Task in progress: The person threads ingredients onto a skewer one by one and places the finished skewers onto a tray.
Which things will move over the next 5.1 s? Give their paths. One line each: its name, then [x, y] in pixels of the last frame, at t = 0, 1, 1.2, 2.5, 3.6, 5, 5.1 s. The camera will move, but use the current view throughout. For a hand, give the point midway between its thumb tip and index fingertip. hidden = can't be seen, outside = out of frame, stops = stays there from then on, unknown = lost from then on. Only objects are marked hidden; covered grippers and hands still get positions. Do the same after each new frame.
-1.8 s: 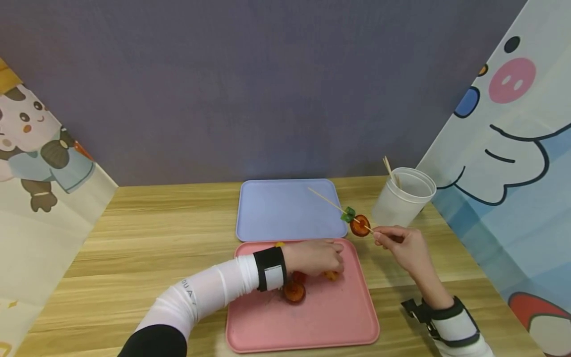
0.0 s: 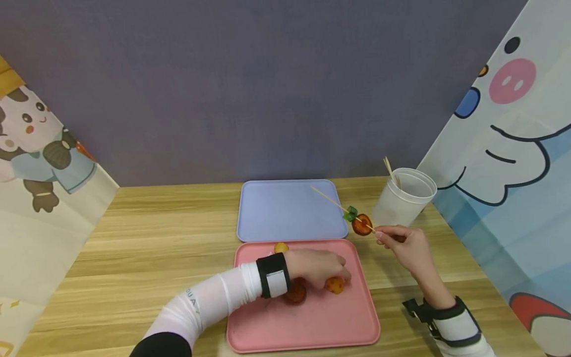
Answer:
wooden skewer with mushroom and green vegetable: [352, 216] [348, 211] [347, 209] [338, 201] [327, 213] stops
yellow spotted food piece: [335, 285] [321, 252] [319, 246] [292, 203] [270, 184] [275, 188] [277, 190]
left hand: [338, 286] [326, 258] [323, 252] [296, 205] [272, 184] [278, 188] [281, 189]
right hand: [380, 233] [376, 226] [374, 224] [366, 217] [358, 227] [355, 229] [355, 230]

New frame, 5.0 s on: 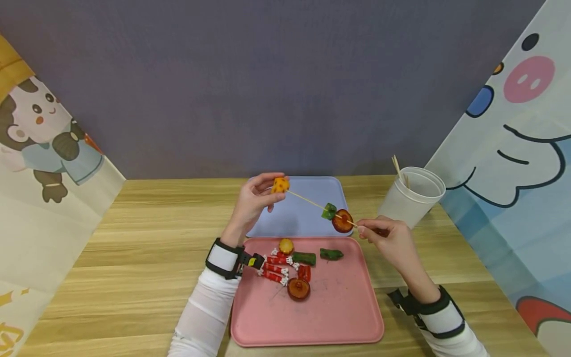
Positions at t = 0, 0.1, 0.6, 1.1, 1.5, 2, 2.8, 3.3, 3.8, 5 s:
wooden skewer with mushroom and green vegetable: [332, 213] [330, 213] [330, 213] [328, 214] [328, 214] [327, 216] [326, 216] [326, 216] [336, 213] [356, 217]
yellow spotted food piece: [281, 184] [284, 187] [287, 188] [294, 193] [295, 194] [306, 202] [311, 205] [311, 205] [322, 203] [341, 205]
left hand: [285, 184] [288, 186] [289, 185] [296, 192] [298, 194] [308, 201] [314, 206] [313, 205] [311, 212] [340, 258]
right hand: [361, 228] [361, 228] [361, 228] [359, 230] [359, 230] [359, 231] [358, 232] [357, 231] [366, 229] [385, 233]

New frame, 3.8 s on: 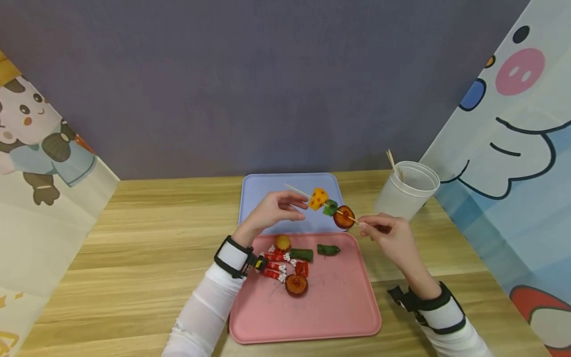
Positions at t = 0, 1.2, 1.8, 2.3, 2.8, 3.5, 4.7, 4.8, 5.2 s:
wooden skewer with mushroom and green vegetable: [333, 209] [352, 212] [352, 211] [352, 211] [352, 211] [352, 209] [343, 203] [343, 204] [341, 208]
yellow spotted food piece: [319, 199] [338, 201] [339, 200] [338, 200] [339, 200] [338, 198] [329, 192] [329, 193] [327, 198]
green pepper piece: [328, 250] [328, 250] [328, 250] [330, 252] [331, 250] [328, 241] [301, 208] [298, 205] [288, 196]
left hand: [308, 209] [337, 254] [333, 259] [332, 258] [332, 259] [335, 250] [310, 213] [306, 210] [293, 199]
right hand: [363, 224] [381, 228] [382, 227] [382, 227] [381, 227] [381, 225] [372, 218] [373, 218] [371, 223]

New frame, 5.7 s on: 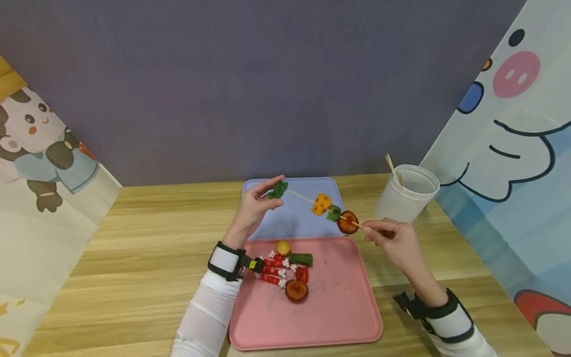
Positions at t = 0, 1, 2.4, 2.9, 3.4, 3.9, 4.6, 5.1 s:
wooden skewer with mushroom and green vegetable: [336, 215] [333, 217] [330, 217] [329, 219] [328, 219] [327, 220] [323, 223] [323, 226]
yellow spotted food piece: [321, 204] [317, 207] [316, 209] [315, 208] [313, 208] [312, 209] [311, 213] [312, 215]
green pepper piece: [278, 189] [281, 190] [284, 191] [286, 193] [287, 193] [295, 198] [302, 203] [305, 204]
left hand: [284, 189] [286, 189] [288, 192] [290, 193] [291, 194] [301, 201] [306, 207] [308, 207]
right hand: [367, 229] [364, 231] [362, 233] [360, 234] [358, 234] [356, 235] [352, 239] [350, 247]

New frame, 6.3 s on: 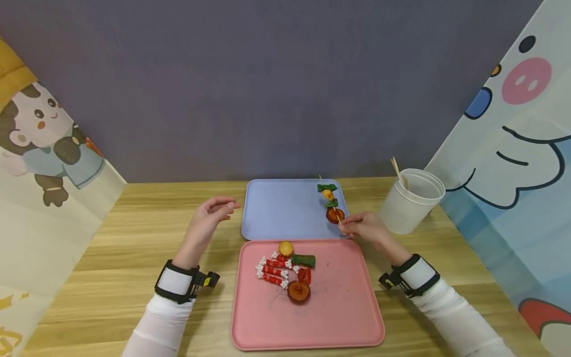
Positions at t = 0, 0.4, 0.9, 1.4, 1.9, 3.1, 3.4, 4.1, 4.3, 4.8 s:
left hand: [235, 203] [217, 209] [215, 208] [217, 209] [223, 207] [269, 194] [271, 200] [274, 204] [274, 204] [280, 204]
right hand: [344, 226] [340, 227] [337, 228] [336, 228] [353, 205] [414, 176] [411, 176] [414, 176] [416, 175] [431, 175]

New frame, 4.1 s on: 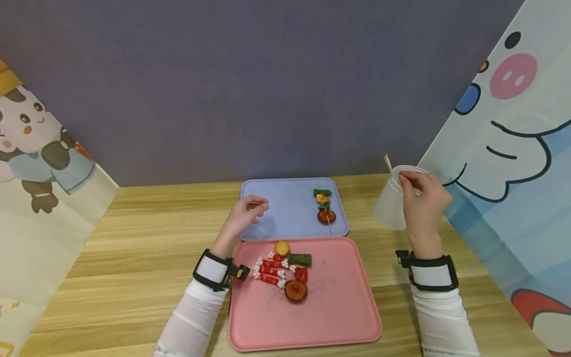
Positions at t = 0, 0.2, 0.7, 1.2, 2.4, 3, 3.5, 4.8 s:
bare wooden skewer: hidden hidden [410, 183] [415, 183] [412, 198] [368, 194] [339, 201] [299, 192]
left hand: [269, 204] [270, 204] [275, 204] [280, 202] [298, 199] [317, 207] [322, 213] [310, 201]
right hand: [407, 173] [409, 171] [423, 171] [440, 172] [460, 196] [400, 183] [369, 188] [342, 230]

